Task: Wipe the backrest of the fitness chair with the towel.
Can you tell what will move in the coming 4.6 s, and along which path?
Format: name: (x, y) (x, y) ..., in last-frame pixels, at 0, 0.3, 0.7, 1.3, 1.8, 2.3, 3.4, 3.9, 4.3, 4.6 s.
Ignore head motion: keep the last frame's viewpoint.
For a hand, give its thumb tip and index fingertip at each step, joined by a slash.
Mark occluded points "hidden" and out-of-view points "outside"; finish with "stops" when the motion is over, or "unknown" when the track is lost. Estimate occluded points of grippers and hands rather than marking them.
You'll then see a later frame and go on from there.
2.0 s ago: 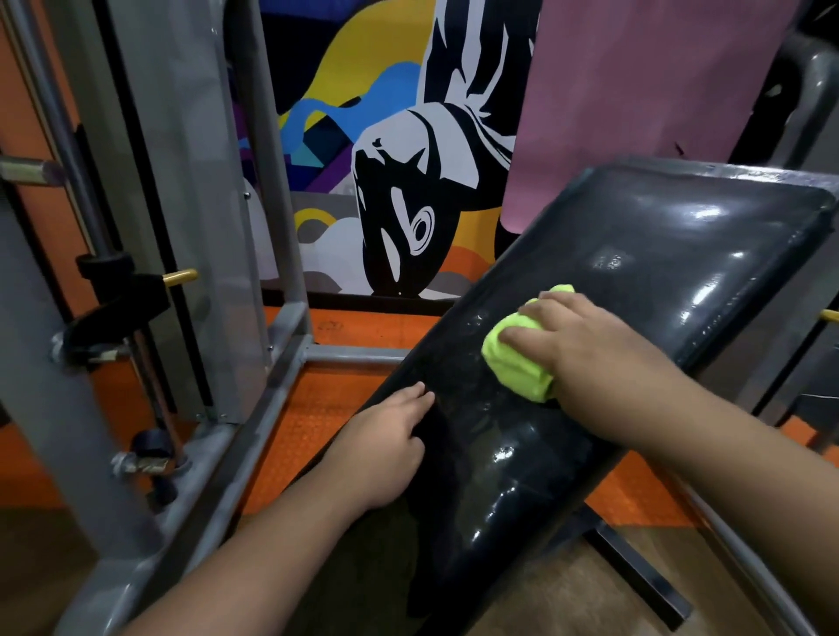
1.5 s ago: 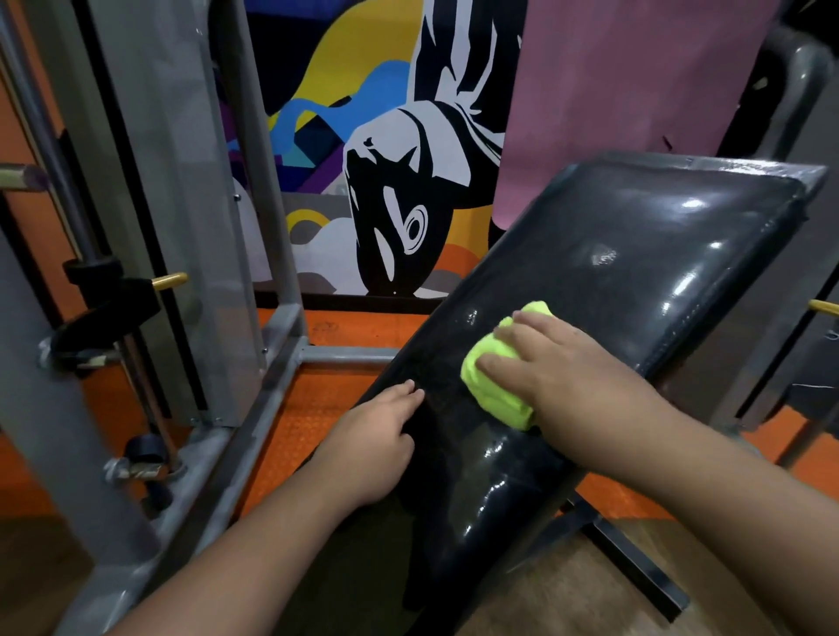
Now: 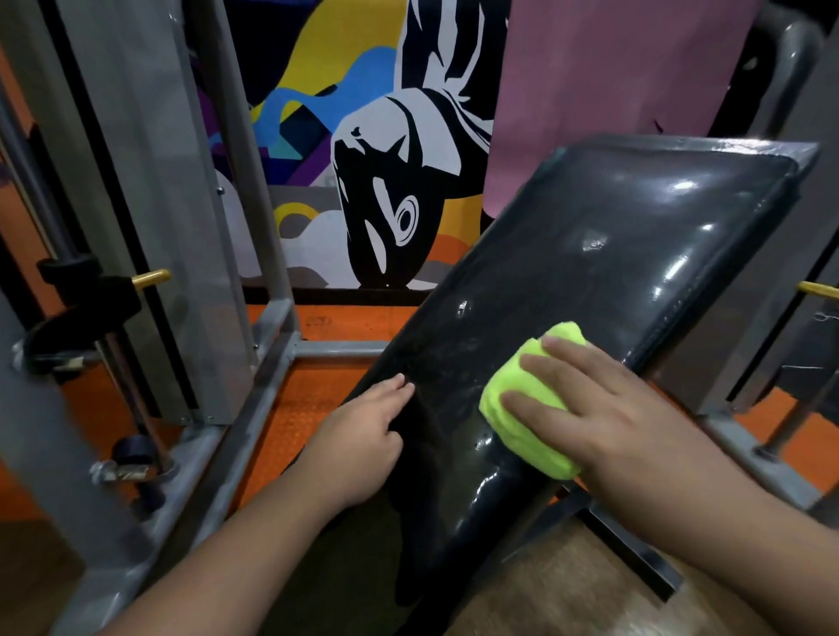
neon green towel: (530, 400) (536, 411) (571, 423) (543, 449) (494, 418) (495, 381) (428, 357) (425, 350) (404, 335) (401, 338)
left hand: (384, 427)/(412, 370) (384, 428)/(412, 370) (388, 434)/(413, 372) (390, 436)/(414, 371) (385, 435)/(410, 370) (389, 436)/(410, 370) (352, 455)/(380, 411) (356, 460)/(384, 409) stops
right hand: (563, 425)/(514, 393) (575, 433)/(524, 400) (596, 443)/(555, 410) (574, 470)/(528, 441) (528, 453)/(483, 413) (533, 404)/(485, 367) (451, 379)/(409, 342) (450, 367)/(406, 332) (422, 348)/(389, 319) (416, 342)/(385, 316)

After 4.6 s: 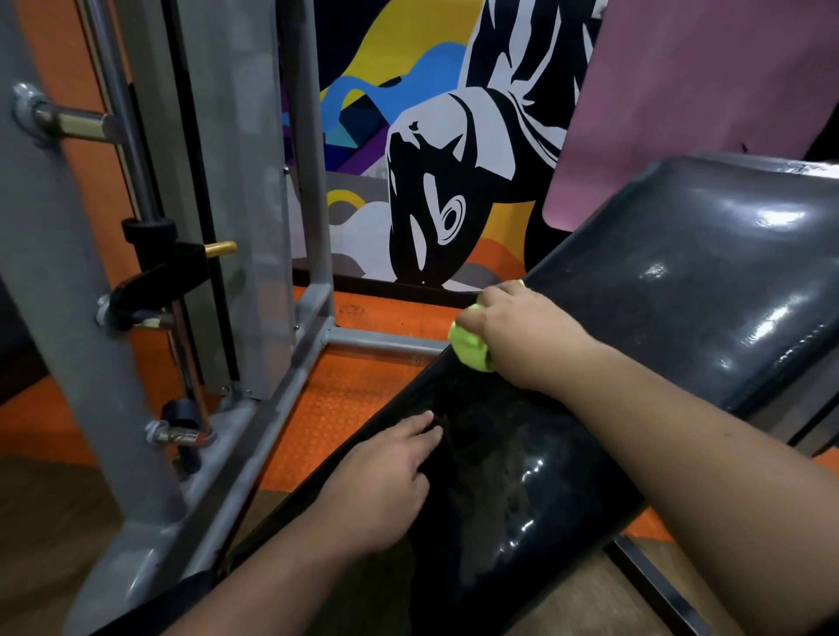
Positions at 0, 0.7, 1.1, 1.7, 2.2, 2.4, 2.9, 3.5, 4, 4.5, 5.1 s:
neon green towel: (472, 341) (443, 335) (434, 343) (435, 355) (460, 359) (467, 385) (472, 381) (484, 393) (499, 397) (505, 421) (516, 433)
left hand: (414, 462)/(445, 407) (413, 465)/(444, 409) (411, 463)/(443, 409) (409, 470)/(443, 412) (412, 471)/(443, 413) (412, 471)/(444, 413) (410, 471)/(441, 413) (410, 474)/(442, 413) stops
right hand: (488, 347)/(457, 316) (459, 341)/(436, 315) (452, 347)/(429, 322) (453, 366)/(427, 335) (477, 367)/(449, 335) (491, 399)/(451, 362) (493, 402)/(458, 370) (505, 416)/(465, 382) (524, 414)/(478, 379) (540, 454)/(492, 413) (558, 492)/(508, 437)

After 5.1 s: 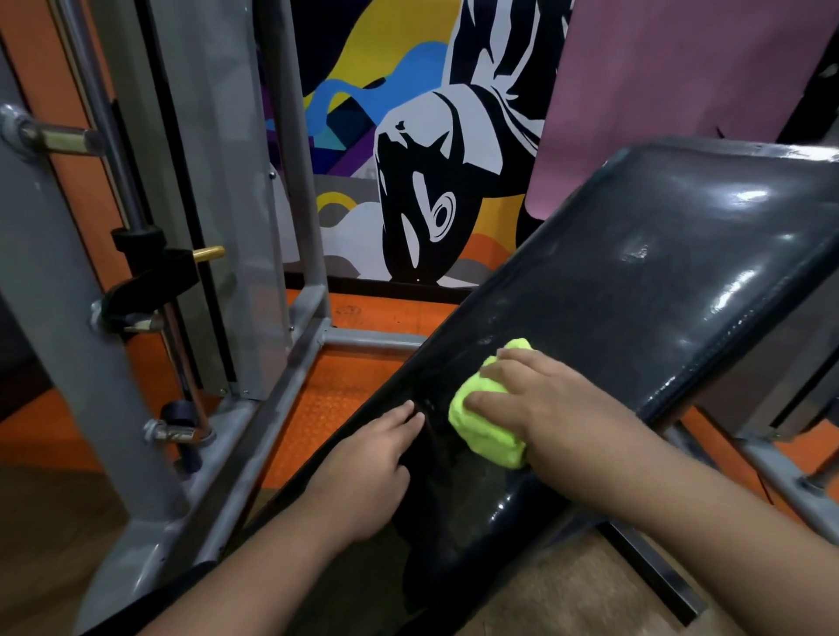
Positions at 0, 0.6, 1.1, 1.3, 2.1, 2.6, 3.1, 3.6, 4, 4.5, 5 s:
neon green towel: (486, 410) (491, 430) (501, 402) (512, 440) (502, 450) (526, 444) (513, 487) (522, 457) (489, 467) (460, 413) (444, 416)
left hand: (393, 460)/(423, 398) (391, 461)/(422, 400) (390, 459)/(420, 398) (391, 461)/(422, 400) (392, 462)/(416, 401) (392, 462)/(417, 400) (390, 462)/(417, 402) (390, 461)/(416, 400) (387, 463)/(415, 401) (388, 464)/(418, 401) (371, 447)/(395, 403)
right hand: (527, 462)/(479, 414) (527, 467)/(481, 430) (533, 448)/(492, 402) (552, 468)/(499, 432) (549, 485)/(489, 443) (574, 486)/(517, 433) (553, 513)/(504, 479) (559, 489)/(514, 446) (530, 509)/(482, 463) (491, 467)/(456, 416) (481, 449)/(440, 414)

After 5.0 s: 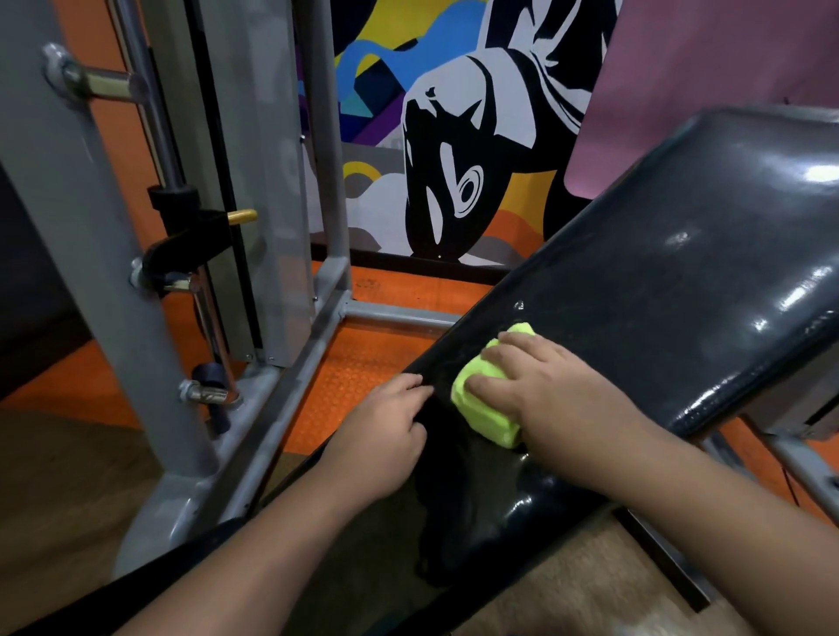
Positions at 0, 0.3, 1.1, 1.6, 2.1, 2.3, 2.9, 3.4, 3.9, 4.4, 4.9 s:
neon green towel: (486, 392) (470, 385) (431, 342) (413, 363) (413, 340) (413, 356) (417, 375) (419, 370) (436, 381) (453, 413) (442, 417)
left hand: (409, 419)/(432, 376) (411, 431)/(435, 385) (405, 439)/(433, 380) (405, 441)/(434, 387) (404, 440)/(432, 379) (404, 442)/(433, 382) (389, 461)/(406, 404) (383, 464)/(404, 403) stops
right hand: (524, 428)/(482, 389) (497, 410)/(459, 380) (441, 350)/(420, 326) (431, 360)/(404, 342) (425, 334)/(401, 310) (430, 349)/(402, 331) (439, 377)/(406, 357) (433, 386)/(406, 361) (450, 396)/(420, 365) (468, 428)/(432, 397) (458, 443)/(423, 406)

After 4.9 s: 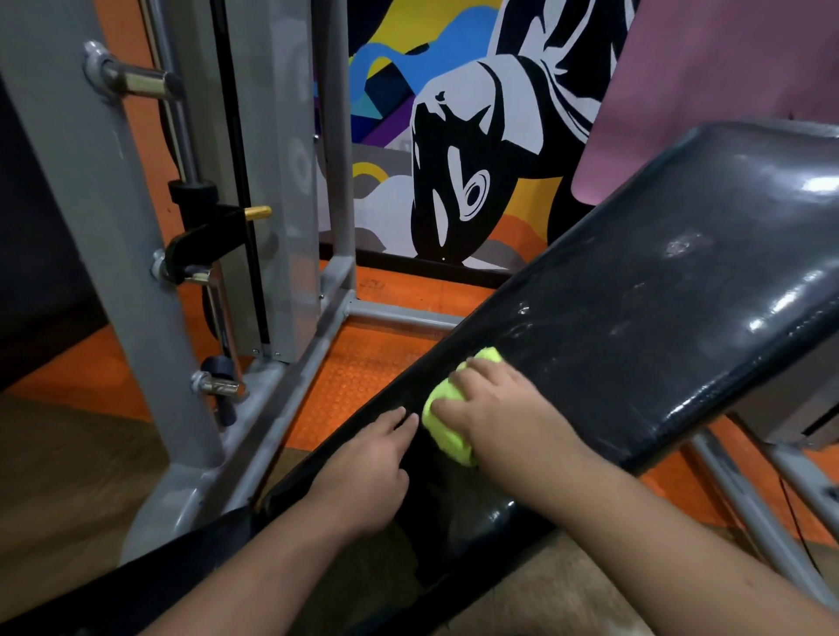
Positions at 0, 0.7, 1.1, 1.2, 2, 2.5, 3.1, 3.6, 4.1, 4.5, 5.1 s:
neon green towel: (452, 413) (475, 434) (488, 423) (474, 428) (519, 475) (521, 510) (528, 557) (506, 507) (479, 519) (464, 460) (450, 442)
left hand: (395, 460)/(415, 399) (393, 464)/(418, 401) (396, 466)/(418, 402) (395, 465)/(416, 402) (396, 467)/(417, 402) (394, 466)/(416, 403) (391, 468)/(414, 403) (391, 466)/(413, 400) (374, 467)/(401, 414) (376, 481)/(403, 429) (368, 489)/(401, 432)
right hand: (467, 438)/(435, 402) (497, 475)/(455, 429) (514, 481)/(474, 424) (494, 478)/(457, 427) (546, 503)/(507, 466) (547, 531)/(514, 506) (540, 575)/(517, 546) (533, 547)/(498, 505) (503, 553)/(472, 523) (490, 517)/(458, 462) (479, 495)/(447, 442)

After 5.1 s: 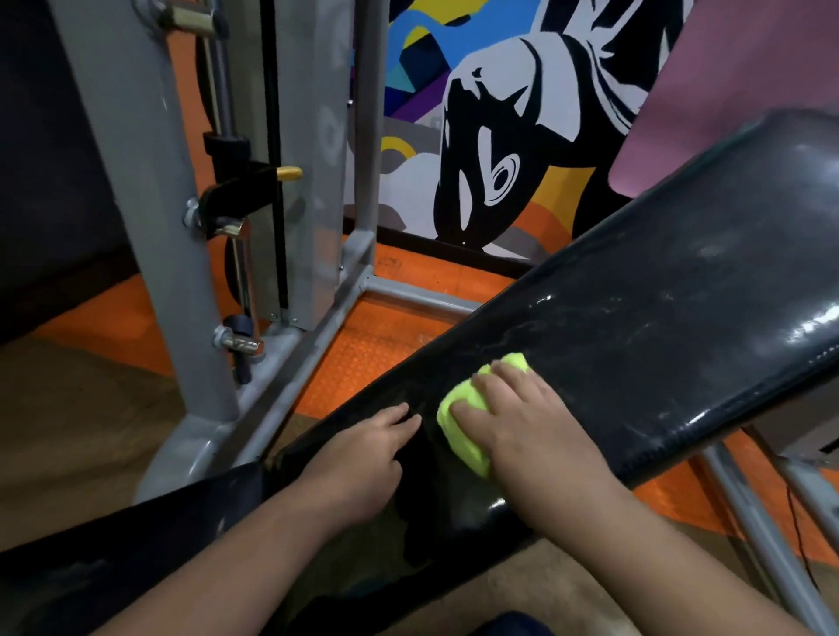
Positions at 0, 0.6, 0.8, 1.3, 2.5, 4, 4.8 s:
neon green towel: (471, 416) (457, 393) (449, 406) (425, 369) (412, 354) (396, 400) (405, 406)
left hand: (384, 454)/(420, 403) (385, 455)/(418, 402) (385, 456)/(420, 405) (386, 453)/(419, 403) (361, 460)/(391, 409) (358, 479)/(396, 419) (352, 484)/(394, 418)
right hand: (496, 470)/(467, 415) (484, 432)/(455, 391) (479, 452)/(446, 406) (434, 391)/(409, 357) (428, 355)/(405, 329) (411, 414)/(385, 387) (412, 437)/(383, 398)

